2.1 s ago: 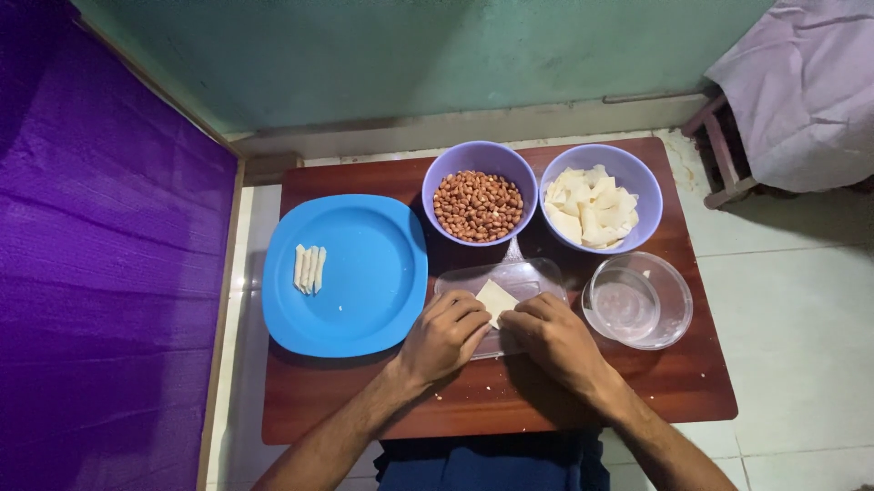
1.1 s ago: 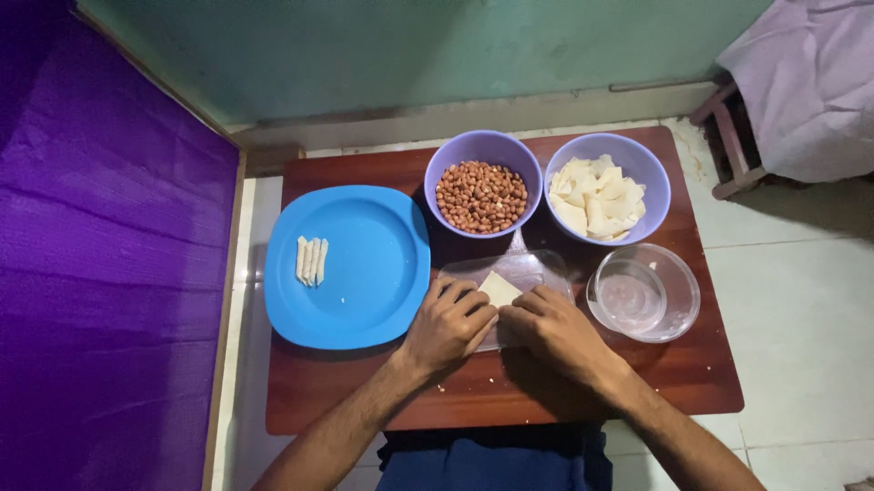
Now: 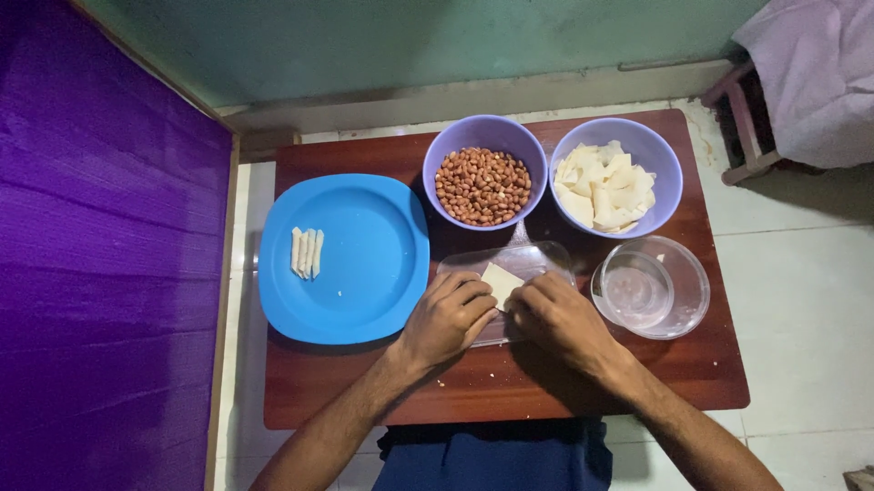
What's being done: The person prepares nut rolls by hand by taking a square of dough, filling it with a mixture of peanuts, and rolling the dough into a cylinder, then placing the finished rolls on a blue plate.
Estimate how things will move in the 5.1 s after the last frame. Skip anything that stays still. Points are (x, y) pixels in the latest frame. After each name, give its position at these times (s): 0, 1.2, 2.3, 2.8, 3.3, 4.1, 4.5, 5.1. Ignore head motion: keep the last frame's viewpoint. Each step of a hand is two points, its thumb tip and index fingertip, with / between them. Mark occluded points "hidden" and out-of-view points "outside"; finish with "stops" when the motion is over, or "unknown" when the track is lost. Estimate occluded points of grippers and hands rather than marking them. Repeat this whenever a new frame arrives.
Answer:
left hand: (493, 309)/(493, 303) (496, 292)/(497, 262) (513, 294)/(506, 241) (496, 320)/(504, 281) (504, 300)/(504, 303) (509, 314)/(500, 317) (506, 317)/(500, 317) (502, 326)/(500, 319)
right hand: (518, 308)/(514, 301) (528, 295)/(528, 295) (529, 309)/(523, 297) (520, 306)/(518, 299) (516, 309)/(514, 303) (524, 317)/(517, 309) (512, 328)/(510, 316) (517, 334)/(507, 319)

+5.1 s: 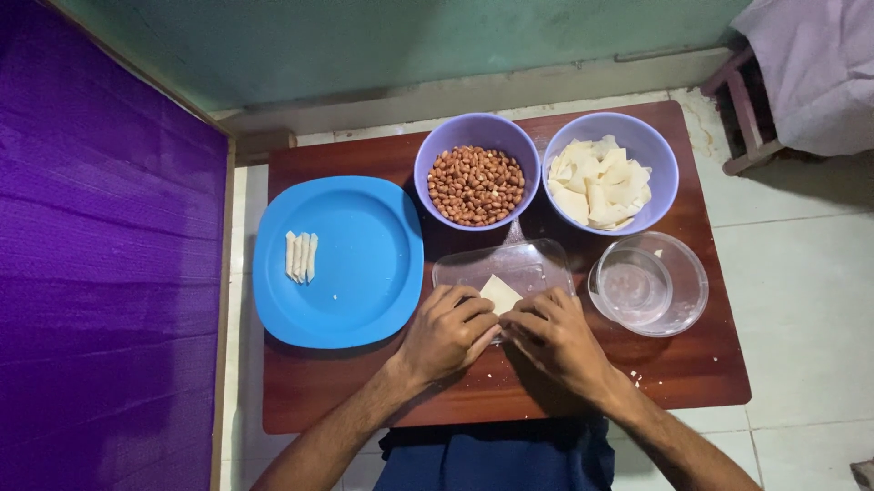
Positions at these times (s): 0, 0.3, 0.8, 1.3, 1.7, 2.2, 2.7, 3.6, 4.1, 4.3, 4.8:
right hand: (513, 334)/(503, 320) (515, 333)/(501, 324) (512, 332)/(503, 321) (507, 329)/(495, 319) (510, 325)/(502, 318) (506, 327)/(500, 316) (507, 321)/(500, 312) stops

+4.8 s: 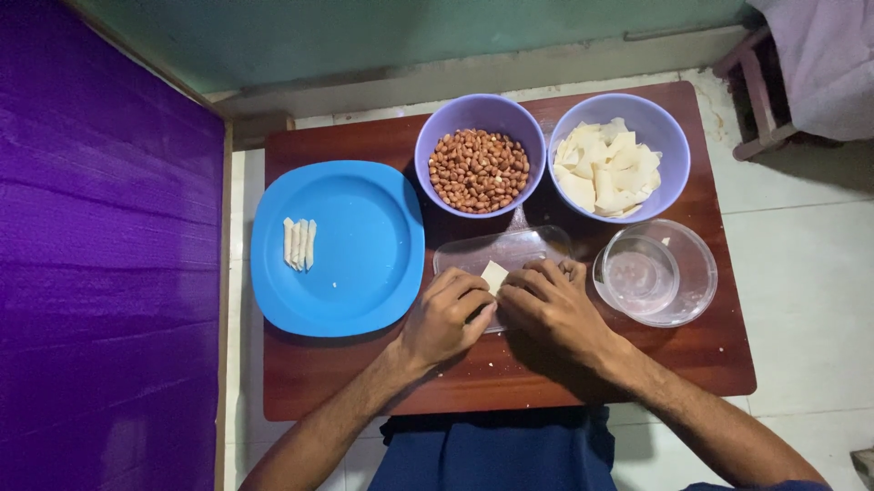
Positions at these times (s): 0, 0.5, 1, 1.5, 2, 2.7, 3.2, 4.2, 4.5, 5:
left hand: (493, 303)/(490, 303) (491, 298)/(491, 296) (494, 300)/(491, 300) (486, 297)/(489, 294) (491, 301)/(488, 299) (492, 296)/(488, 295) (490, 295)/(488, 293) (487, 293)/(486, 289) (485, 293)/(486, 289) (485, 287)/(488, 285)

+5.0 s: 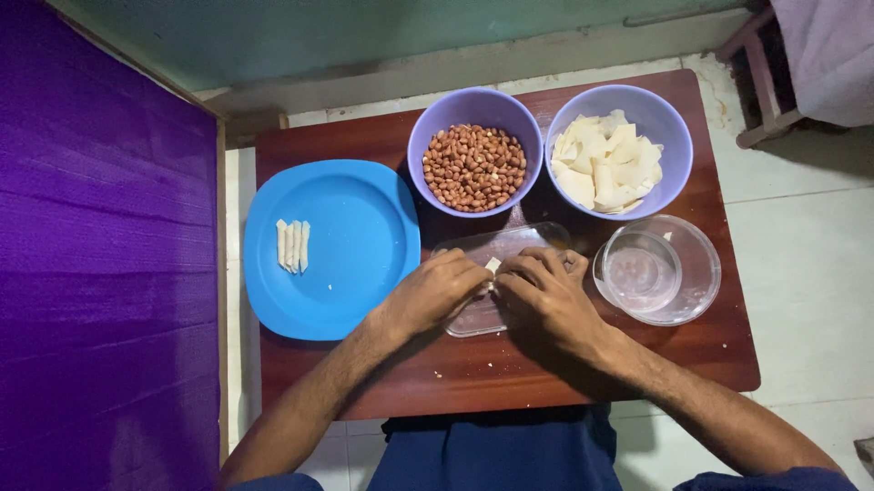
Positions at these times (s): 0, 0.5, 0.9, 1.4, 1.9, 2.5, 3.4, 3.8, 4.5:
right hand: (503, 301)/(493, 287) (499, 293)/(494, 288) (507, 293)/(500, 283) (504, 298)/(495, 282) (505, 295)/(495, 280) (504, 289)/(496, 281) (508, 283)/(500, 270) stops

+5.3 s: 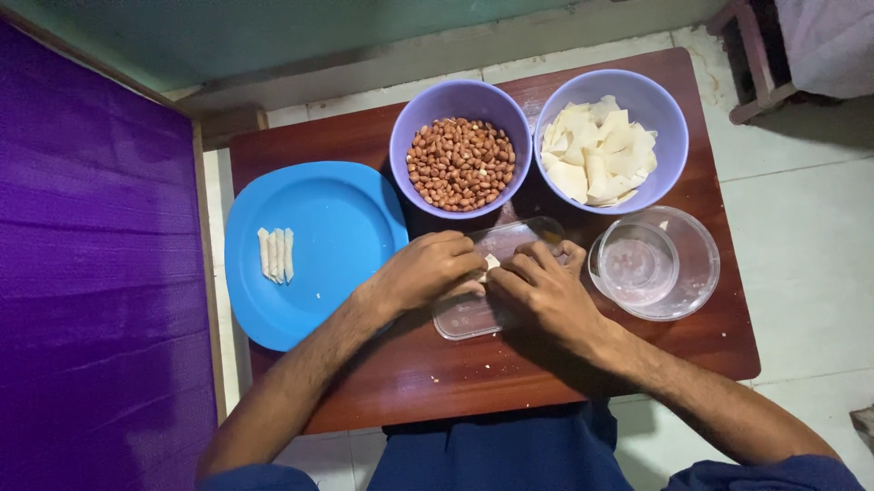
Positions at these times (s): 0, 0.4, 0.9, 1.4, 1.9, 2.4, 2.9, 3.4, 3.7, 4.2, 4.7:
left hand: (482, 289)/(478, 270) (477, 279)/(461, 283) (473, 281)/(479, 278) (473, 277)/(487, 269) (481, 282)/(480, 277) (477, 275)/(475, 272) (484, 278)/(477, 271) (484, 276)/(474, 269) (483, 273)/(474, 267) (486, 275)/(478, 272) (495, 314)/(488, 287)
right hand: (497, 291)/(489, 277) (496, 290)/(488, 276) (501, 293)/(489, 276) (505, 297)/(493, 273) (497, 293)/(487, 274) (499, 289)/(488, 271) (502, 284)/(490, 267) (501, 280)/(489, 266) (504, 276)/(493, 262) (505, 273)/(498, 264) (496, 273)/(504, 273)

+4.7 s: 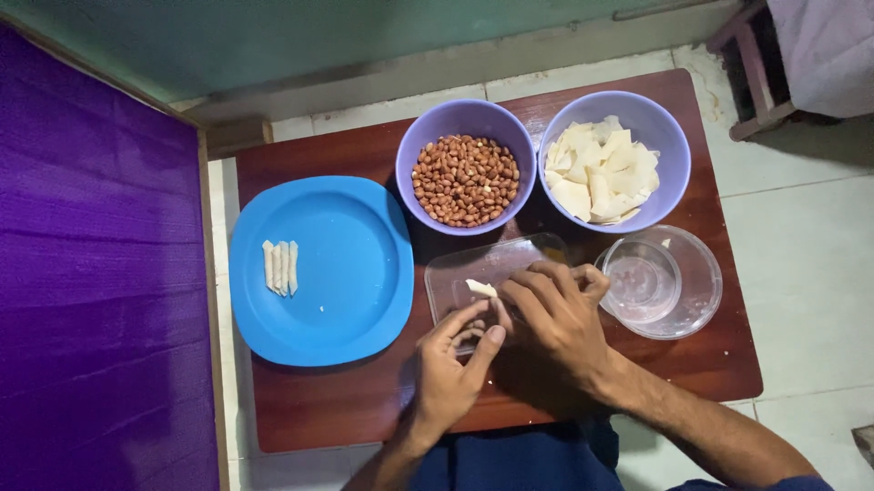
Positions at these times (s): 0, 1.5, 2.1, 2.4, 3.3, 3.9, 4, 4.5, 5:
pale square dough wrapper: (486, 291) (504, 314) (528, 321) (530, 326) (522, 321) (519, 313) (517, 312) (510, 312) (505, 314)
left hand: (498, 330)/(491, 302) (500, 319)/(512, 309) (524, 327)/(536, 316) (525, 330)/(536, 324) (519, 323)/(530, 317) (515, 317)/(516, 322) (516, 318)/(517, 314) (520, 323)/(515, 320) (517, 324)/(510, 312)
right hand: (500, 289)/(508, 289) (614, 304)/(631, 298) (556, 412)/(570, 367) (554, 405)/(574, 361) (571, 370)/(581, 311) (550, 369)/(562, 309) (551, 370)/(562, 310) (535, 384)/(553, 332) (514, 343)/(552, 321)

